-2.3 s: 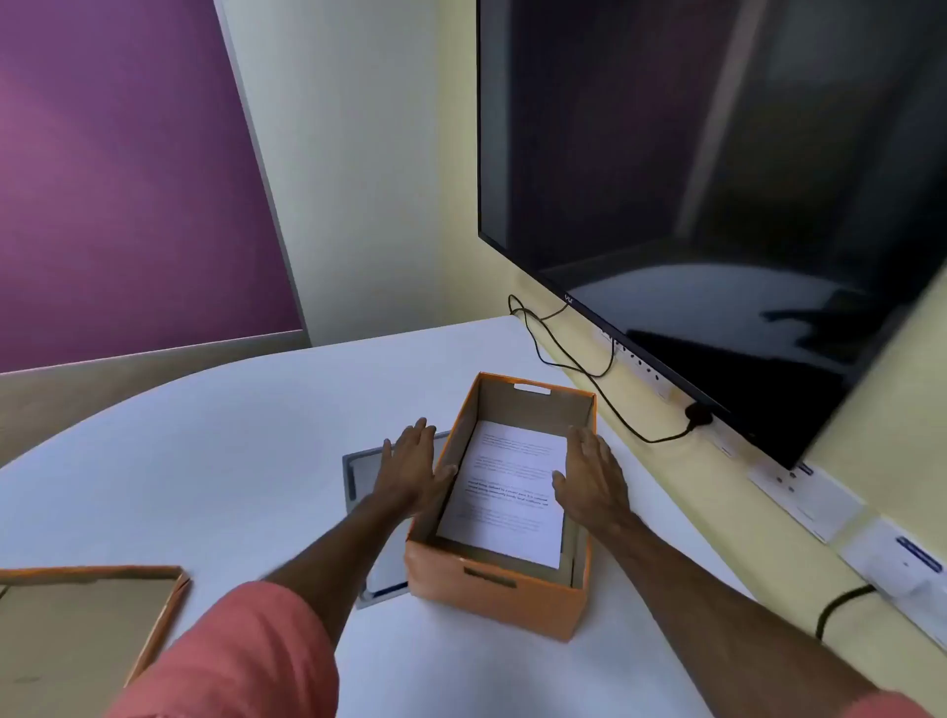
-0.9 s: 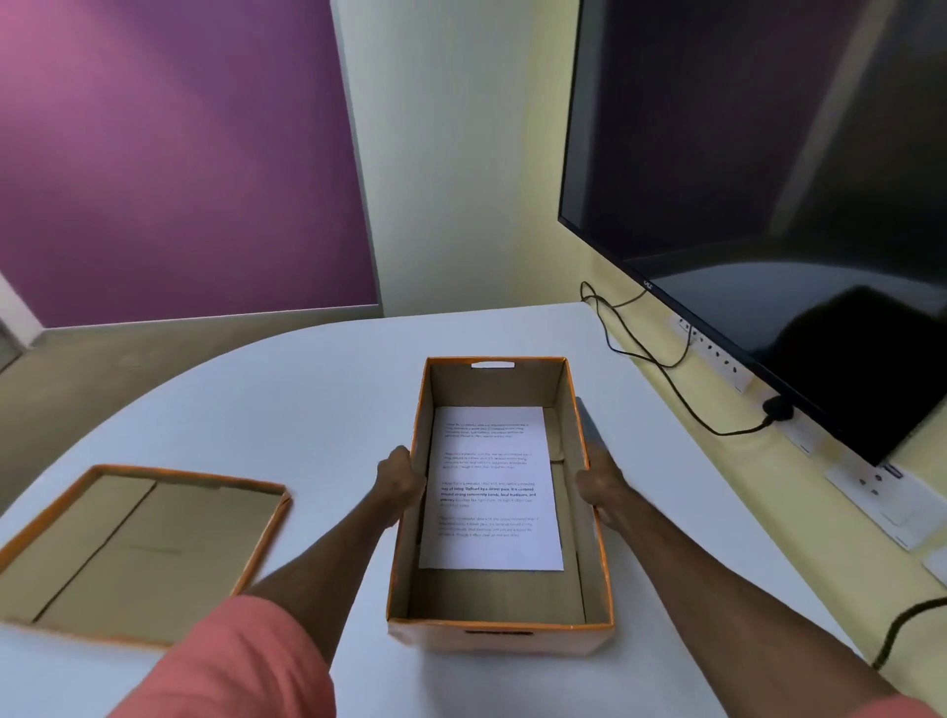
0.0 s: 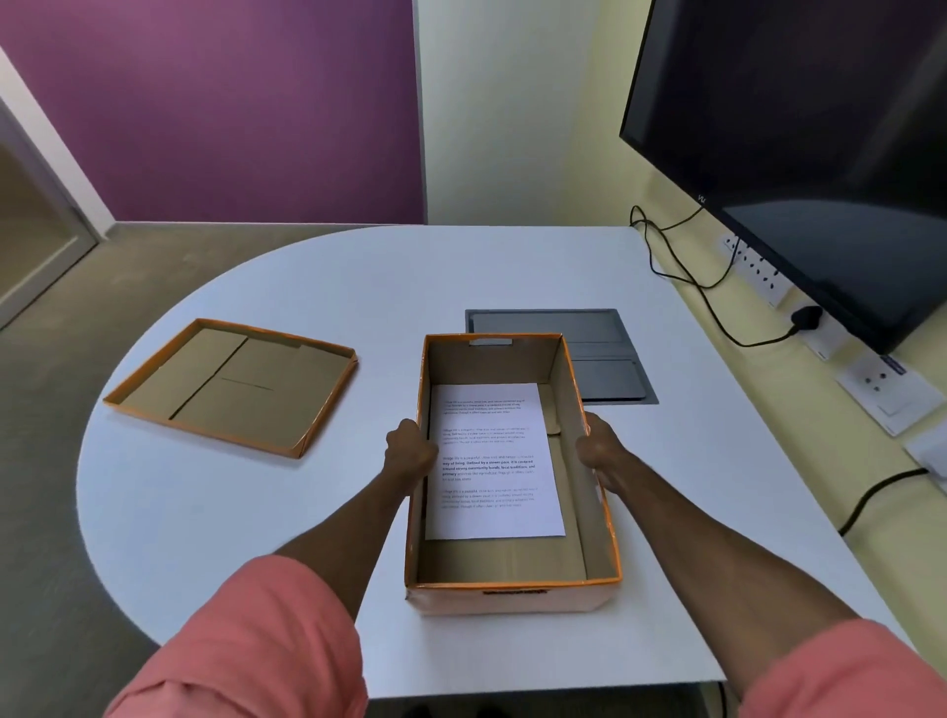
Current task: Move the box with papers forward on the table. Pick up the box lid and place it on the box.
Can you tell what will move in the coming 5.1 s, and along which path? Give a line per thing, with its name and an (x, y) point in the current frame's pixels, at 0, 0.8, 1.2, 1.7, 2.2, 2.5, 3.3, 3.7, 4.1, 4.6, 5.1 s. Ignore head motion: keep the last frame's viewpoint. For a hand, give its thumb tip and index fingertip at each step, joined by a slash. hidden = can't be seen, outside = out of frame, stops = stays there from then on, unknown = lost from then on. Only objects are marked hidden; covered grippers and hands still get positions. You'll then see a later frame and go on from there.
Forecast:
orange box lid: (234, 385) (234, 385) (234, 385) (234, 385) (234, 385) (242, 388) (255, 364) (302, 310) (410, 304) (494, 324) (513, 306)
left hand: (424, 450)/(416, 443) (441, 455)/(418, 451) (374, 427)/(336, 423) (235, 408)/(190, 415) (171, 390)/(129, 399) (174, 405)/(117, 418) (172, 377)/(129, 360) (196, 302)/(190, 281) (312, 278)/(299, 248) (425, 261)/(398, 231) (504, 251)/(467, 226)
right hand: (579, 447)/(577, 426) (555, 431)/(581, 404) (459, 392)/(479, 353) (304, 363)/(321, 321) (233, 355)/(249, 328) (246, 347)/(256, 323) (301, 320)/(303, 318) (350, 272)/(359, 264) (476, 276)/(478, 260) (528, 266)/(527, 271) (490, 223)/(487, 240)

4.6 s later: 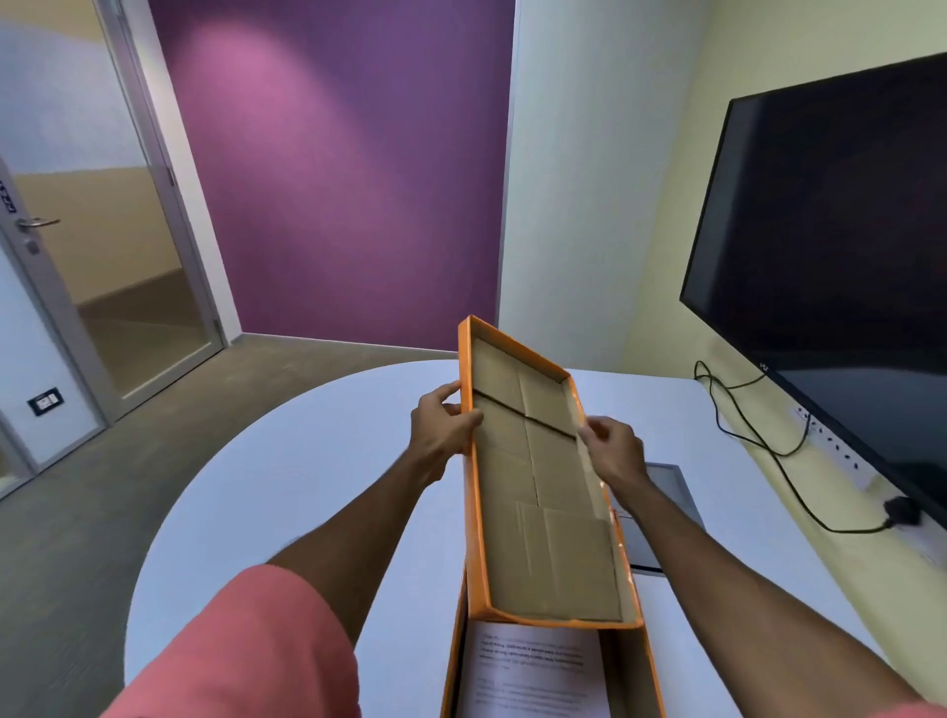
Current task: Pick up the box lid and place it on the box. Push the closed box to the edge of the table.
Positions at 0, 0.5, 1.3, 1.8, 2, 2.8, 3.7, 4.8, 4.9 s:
orange box lid: (540, 477) (559, 463) (541, 467) (538, 522) (542, 554) (557, 611) (554, 651) stops
left hand: (480, 414)/(461, 383) (550, 415)/(521, 386) (456, 425)/(450, 439) (463, 472)/(446, 460) (468, 503)/(451, 487) (479, 556)/(472, 553) (486, 608)/(460, 581) (510, 591)/(476, 547) (509, 591)/(476, 547)
right hand: (576, 426)/(575, 429) (541, 387)/(538, 400) (625, 373)/(608, 389) (605, 470)/(602, 490) (599, 516)/(606, 522) (609, 565)/(630, 571) (624, 629)/(651, 620) (576, 599)/(613, 563) (576, 599)/(613, 563)

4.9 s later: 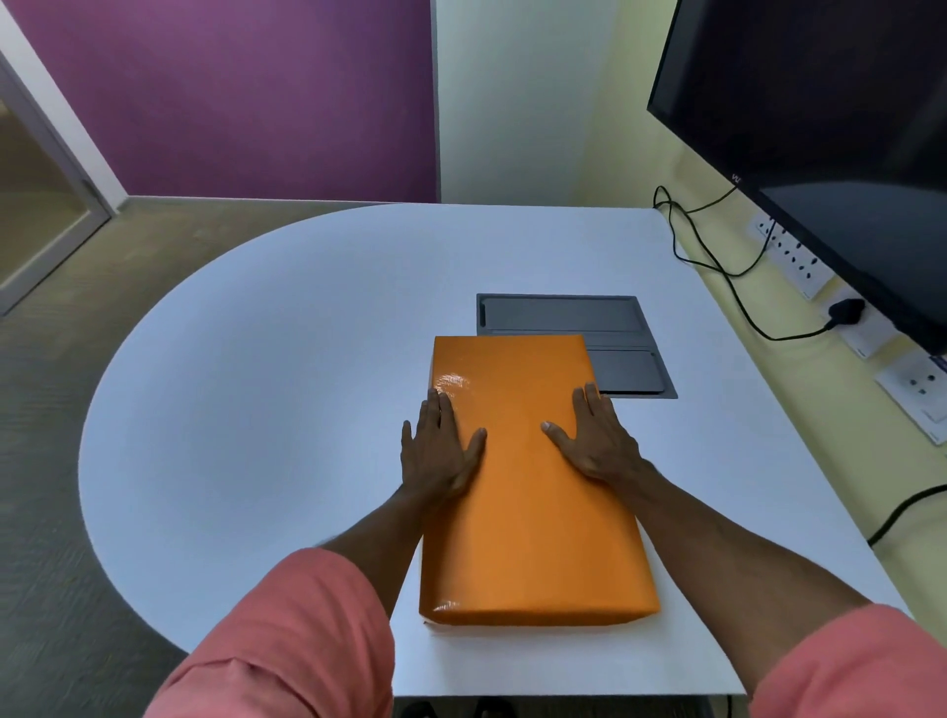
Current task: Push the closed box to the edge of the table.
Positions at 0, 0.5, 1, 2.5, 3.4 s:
orange cardboard box with papers: (525, 628) (527, 632) (530, 626) (919, 689) (877, 688)
orange box lid: (527, 477) (527, 477) (534, 464) (850, 512) (842, 519)
left hand: (481, 426)/(442, 392) (476, 441)/(430, 408) (483, 423)/(441, 395) (782, 473)/(710, 438) (749, 439)/(698, 395)
right hand: (546, 425)/(580, 389) (556, 447)/(603, 407) (558, 443)/(618, 399) (876, 497)/(903, 444) (826, 436)/(845, 399)

